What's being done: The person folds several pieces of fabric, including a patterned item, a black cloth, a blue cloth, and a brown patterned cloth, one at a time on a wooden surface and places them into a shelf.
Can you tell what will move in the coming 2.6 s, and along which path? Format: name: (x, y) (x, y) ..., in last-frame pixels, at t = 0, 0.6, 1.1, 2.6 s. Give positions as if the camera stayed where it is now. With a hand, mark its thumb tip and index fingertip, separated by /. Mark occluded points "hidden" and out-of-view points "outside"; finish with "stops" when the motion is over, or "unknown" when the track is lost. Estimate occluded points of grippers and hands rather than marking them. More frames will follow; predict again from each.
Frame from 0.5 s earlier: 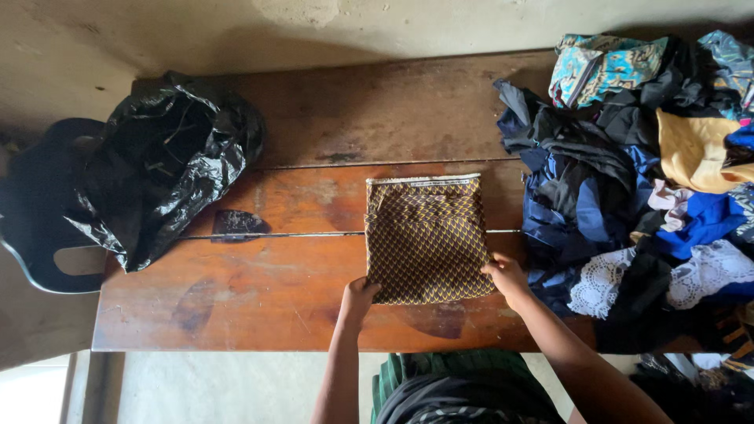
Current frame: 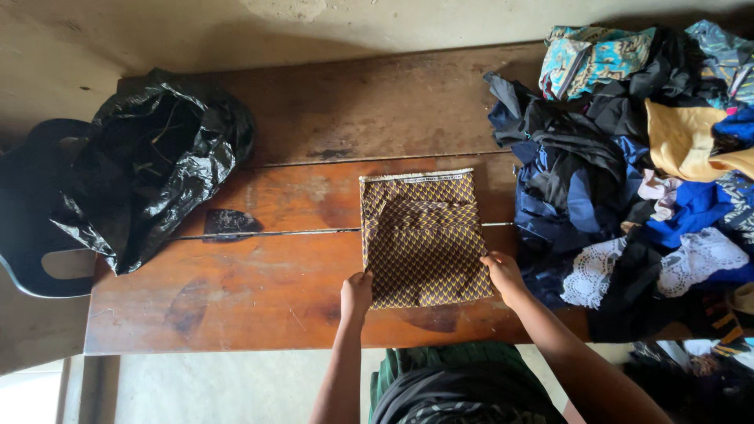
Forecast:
left hand: (371, 272)/(370, 284) (381, 273)/(372, 242) (357, 286)/(378, 257) (435, 251)/(412, 224)
right hand: (481, 257)/(479, 260) (491, 253)/(483, 227) (495, 274)/(460, 236) (433, 249)/(431, 224)

